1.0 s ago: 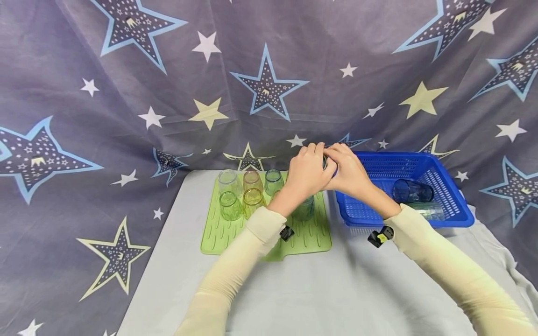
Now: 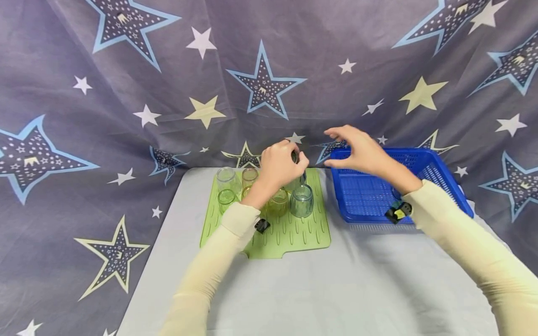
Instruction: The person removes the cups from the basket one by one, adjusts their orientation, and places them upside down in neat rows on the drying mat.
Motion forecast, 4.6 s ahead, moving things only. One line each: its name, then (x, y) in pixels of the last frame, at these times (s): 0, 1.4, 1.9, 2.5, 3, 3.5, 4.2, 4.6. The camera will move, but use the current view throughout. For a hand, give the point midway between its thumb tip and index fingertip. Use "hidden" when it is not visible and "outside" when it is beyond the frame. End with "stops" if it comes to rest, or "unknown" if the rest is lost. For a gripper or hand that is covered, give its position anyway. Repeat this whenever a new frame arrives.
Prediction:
dark smoky glass cup: (294, 161) (240, 220) (237, 222) (237, 223) (237, 225) (237, 225) (237, 225) (233, 219)
dark smoky glass cup: (413, 188) (413, 188) (408, 184) (399, 181) (398, 180) (396, 174) (396, 160) (375, 148)
left hand: (291, 155) (238, 211) (235, 212) (235, 212) (236, 212) (238, 212) (240, 209) (271, 181)

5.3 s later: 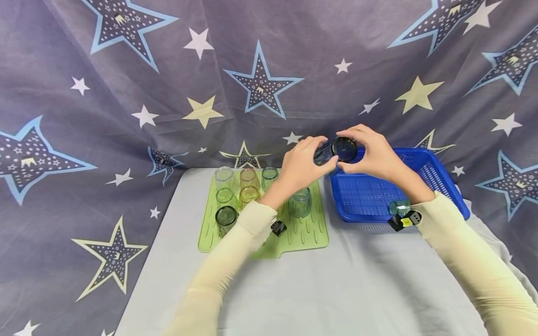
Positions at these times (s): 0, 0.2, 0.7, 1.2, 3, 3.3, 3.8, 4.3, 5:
dark smoky glass cup: (336, 151) (334, 155) (331, 154) (320, 149) (268, 203) (265, 212) (262, 222) stops
light green glass cup: (401, 209) (401, 209) (401, 209) (401, 209) (401, 209) (401, 209) (401, 209) (399, 205) (386, 201)
light green glass cup: (421, 205) (421, 205) (421, 205) (421, 205) (421, 205) (421, 205) hidden hidden (404, 205)
left hand: (324, 150) (329, 152) (329, 154) (316, 146) (270, 192) (268, 199) (265, 209) (268, 212) (270, 212)
right hand: (332, 150) (326, 156) (319, 158) (316, 151) (406, 194) unknown

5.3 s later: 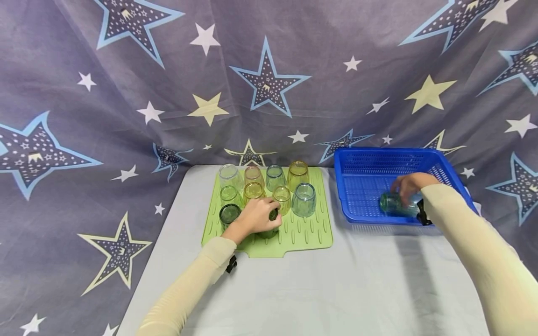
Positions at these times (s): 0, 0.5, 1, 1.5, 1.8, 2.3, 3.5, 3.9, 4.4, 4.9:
light green glass cup: (393, 203) (390, 202) (380, 199) (375, 187) (378, 176) (384, 152) (351, 143) (342, 151) (329, 159) (329, 159)
left hand: (273, 211) (273, 211) (273, 211) (273, 212) (274, 212) (274, 212) (276, 210) (286, 183) (318, 145) (329, 148)
right hand: (392, 200) (386, 199) (374, 195) (369, 185) (372, 175) (377, 152) (345, 143) (336, 150) (324, 159) (317, 164)

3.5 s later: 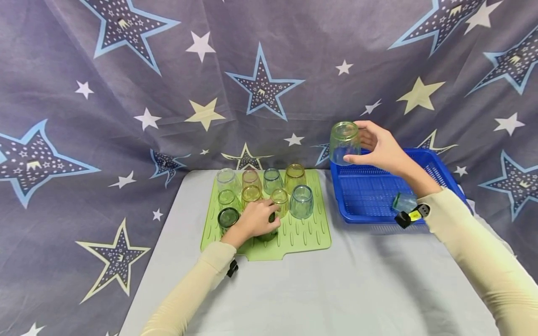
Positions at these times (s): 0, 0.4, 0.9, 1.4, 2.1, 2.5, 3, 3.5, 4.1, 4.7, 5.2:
light green glass cup: (345, 144) (336, 152) (323, 160) (324, 160) (316, 158) (302, 173) (296, 201) (294, 217) (293, 222) stops
left hand: (274, 213) (283, 185) (313, 147) (323, 149) (313, 148) (301, 163) (299, 196) (300, 210) (298, 216) stops
right hand: (339, 144) (330, 152) (319, 160) (312, 166) (312, 160) (336, 150) (367, 158) (387, 175) (396, 190) (398, 197) (399, 198)

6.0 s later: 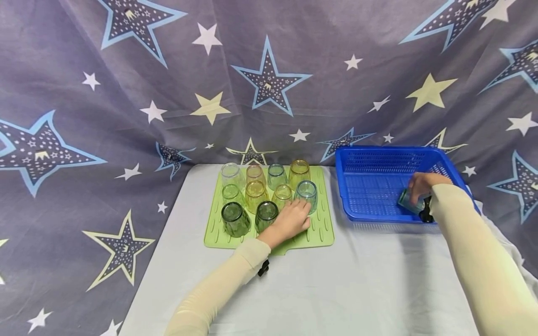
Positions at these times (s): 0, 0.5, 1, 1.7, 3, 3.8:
light green glass cup: (412, 201) (412, 197) (411, 178) (391, 148) (333, 164) (329, 162)
left hand: (301, 212) (300, 212) (299, 212) (310, 195) (334, 151) (328, 151)
right hand: (405, 198) (404, 192) (400, 174) (382, 146) (324, 164) (321, 164)

